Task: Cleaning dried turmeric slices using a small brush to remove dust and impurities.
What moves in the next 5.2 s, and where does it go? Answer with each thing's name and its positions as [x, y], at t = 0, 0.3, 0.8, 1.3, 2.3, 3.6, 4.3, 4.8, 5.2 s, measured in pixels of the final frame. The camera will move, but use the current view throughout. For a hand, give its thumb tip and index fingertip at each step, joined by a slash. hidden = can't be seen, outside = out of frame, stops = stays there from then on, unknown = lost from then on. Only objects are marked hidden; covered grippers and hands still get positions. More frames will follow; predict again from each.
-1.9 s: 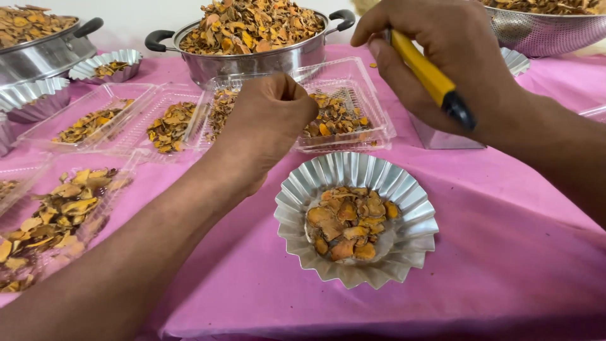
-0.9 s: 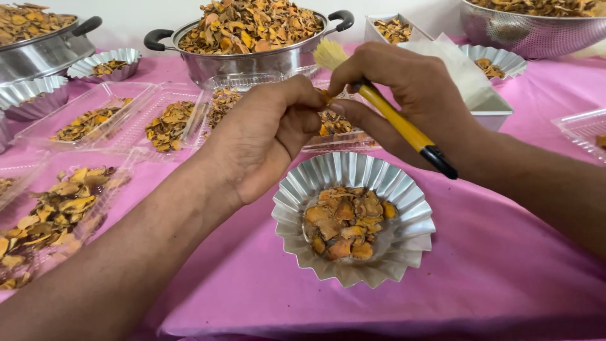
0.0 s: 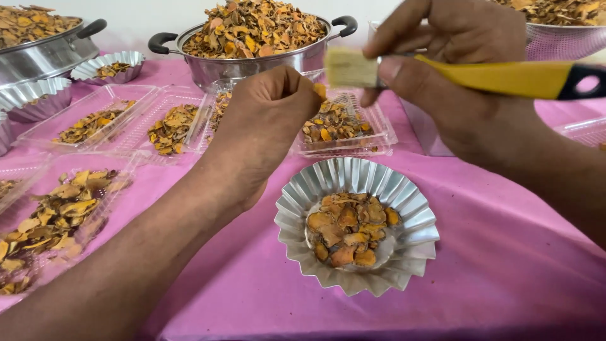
yellow-handled brush: [464, 76] [437, 50] [356, 103] [420, 70] [415, 105] [479, 55] [424, 49] [350, 101] [365, 72]
small orange turmeric slice: hidden hidden hidden [332, 85] [308, 96] [319, 97] hidden hidden hidden
left hand: [319, 93]/[305, 115] [324, 151]/[329, 160] [325, 137]/[327, 149] [333, 97]/[342, 113] [313, 99]/[309, 115] [319, 92]/[310, 122] [344, 156]/[320, 177] [297, 124]/[300, 140] [299, 117]/[303, 132]
right hand: [374, 80]/[366, 72] [373, 72]/[354, 85] [328, 126]/[325, 125] [342, 86]/[350, 81] [341, 111]/[357, 109] [378, 30]/[395, 9] [380, 56]/[364, 66] [342, 108]/[335, 107] [340, 85]/[347, 91]

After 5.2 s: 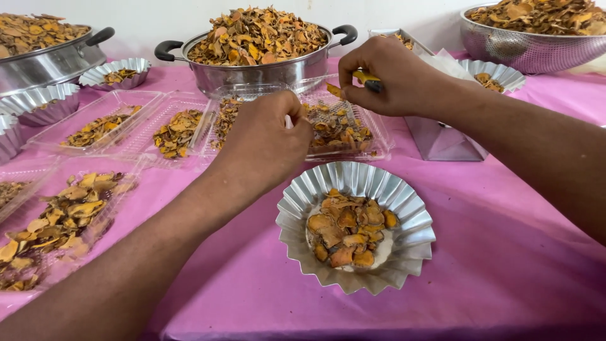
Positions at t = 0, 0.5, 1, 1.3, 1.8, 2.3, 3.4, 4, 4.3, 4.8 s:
yellow-handled brush: [365, 79] [373, 70] [379, 85] [417, 105] [413, 102] [386, 129] [460, 94] [389, 71] [342, 98] [392, 39]
long orange turmeric slice: [334, 90] [323, 79] [314, 90] [307, 88] hidden hidden [321, 103] hidden hidden hidden
left hand: [302, 121]/[305, 136] [309, 86]/[311, 112] [321, 94]/[299, 111] [311, 102]/[287, 110] [323, 101]/[296, 115] [325, 117]/[318, 122] [321, 102]/[314, 116] [345, 156]/[341, 172] [310, 107]/[318, 120] [321, 71]/[329, 82]
right hand: [341, 91]/[347, 97] [328, 89]/[329, 94] [333, 93]/[330, 84] [348, 122]/[348, 122] [344, 99]/[350, 90] [335, 125]/[325, 107] [360, 113]/[361, 114] [362, 84]/[349, 96] [341, 110]/[326, 102] [340, 78]/[341, 78]

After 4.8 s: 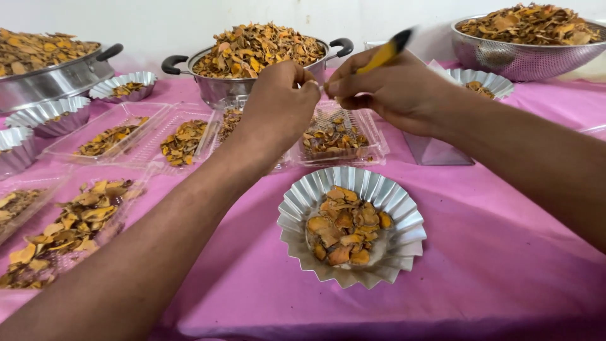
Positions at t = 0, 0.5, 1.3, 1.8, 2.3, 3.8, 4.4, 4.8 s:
yellow-handled brush: [379, 58] [404, 80] [426, 104] [411, 118] [437, 87] [356, 122] [416, 89] [446, 70]
small brown turmeric slice: [322, 87] [326, 108] [320, 112] [335, 116] [332, 106] hidden hidden hidden
left hand: [314, 88]/[322, 97] [323, 109]/[310, 116] [317, 110]/[306, 113] [330, 109]/[325, 120] [336, 107]/[328, 130] [304, 113]/[283, 133] [327, 104]/[320, 121] [322, 101]/[300, 118]
right hand: [332, 93]/[334, 94] [336, 91]/[337, 92] [353, 95]/[352, 80] [341, 115]/[342, 114] [368, 71]/[362, 70] [335, 139]/[329, 143] [335, 102]/[343, 112] [371, 68]/[368, 101]

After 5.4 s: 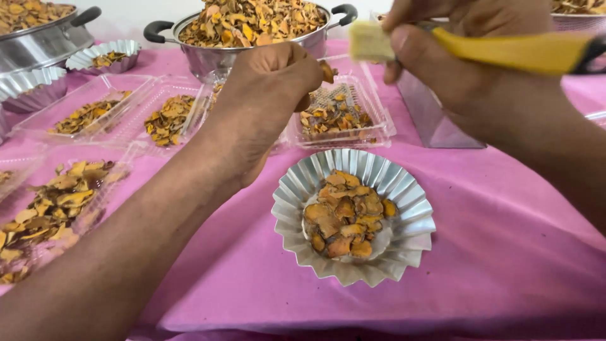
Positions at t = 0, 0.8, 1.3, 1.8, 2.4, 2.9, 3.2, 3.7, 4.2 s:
yellow-handled brush: [478, 50] [456, 72] [401, 159] [468, 100] [460, 99] [492, 54] [506, 51] [464, 45] [360, 85]
round tan turmeric slice: [327, 72] [346, 179] [349, 175] [360, 86] [357, 97] [346, 78] [338, 73] [354, 186] hidden
left hand: [332, 70]/[305, 91] [331, 74]/[324, 98] [328, 112]/[327, 127] [345, 92]/[350, 101] [355, 83]/[330, 102] [345, 82]/[322, 105] [334, 81]/[329, 97] [350, 182]/[327, 192] [293, 114]/[277, 126]
right hand: [389, 44]/[382, 48] [378, 75]/[364, 86] [351, 175]/[349, 176] [368, 92]/[365, 76] [359, 99]/[368, 110] [384, 36]/[403, 45] [406, 21]/[393, 69] [391, 37]/[380, 58] [349, 97]/[343, 91]

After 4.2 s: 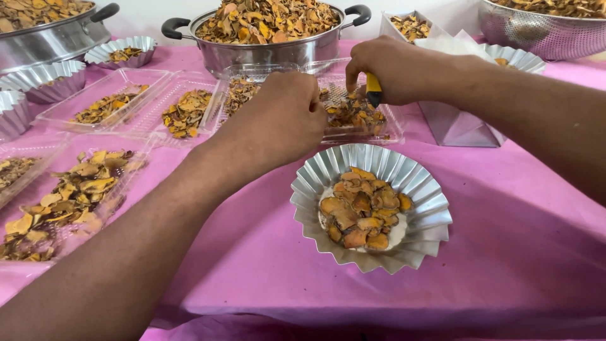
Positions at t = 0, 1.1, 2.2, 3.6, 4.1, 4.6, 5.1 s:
yellow-handled brush: [373, 85] [461, 57] [448, 98] [514, 28] [403, 59] [338, 83] [360, 58]
small orange turmeric slice: hidden [355, 80] [367, 77] [361, 106] hidden hidden hidden
left hand: [310, 110]/[296, 121] [356, 78]/[325, 101] [359, 74]/[359, 86] [348, 117]/[342, 127] [333, 130]/[339, 141] [310, 113]/[315, 119] [313, 111]/[312, 119]
right hand: [361, 97]/[356, 91] [369, 71]/[374, 71] [369, 82]/[373, 64] [438, 35]/[433, 26] [363, 69]/[353, 83] [352, 87]/[325, 90] [334, 82]/[339, 77]

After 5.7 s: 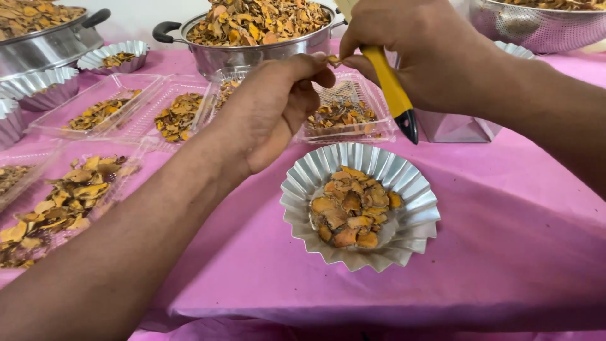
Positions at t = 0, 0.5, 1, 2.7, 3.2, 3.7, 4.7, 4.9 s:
yellow-handled brush: [381, 71] [380, 74] [390, 53] [418, 48] [445, 67] [466, 44] [434, 100] [424, 109]
left hand: [324, 61]/[331, 68] [332, 83]/[317, 82] [318, 81]/[317, 78] [341, 79]/[337, 95] [341, 84]/[316, 101] [342, 84]/[318, 103] [349, 100]/[347, 115] [357, 112]/[341, 118]
right hand: [340, 56]/[348, 56] [351, 55]/[352, 55] [359, 67]/[358, 77] [367, 52]/[367, 76] [395, 37]/[386, 86] [385, 39]/[382, 99] [359, 93]/[364, 96] [356, 101]/[361, 105]

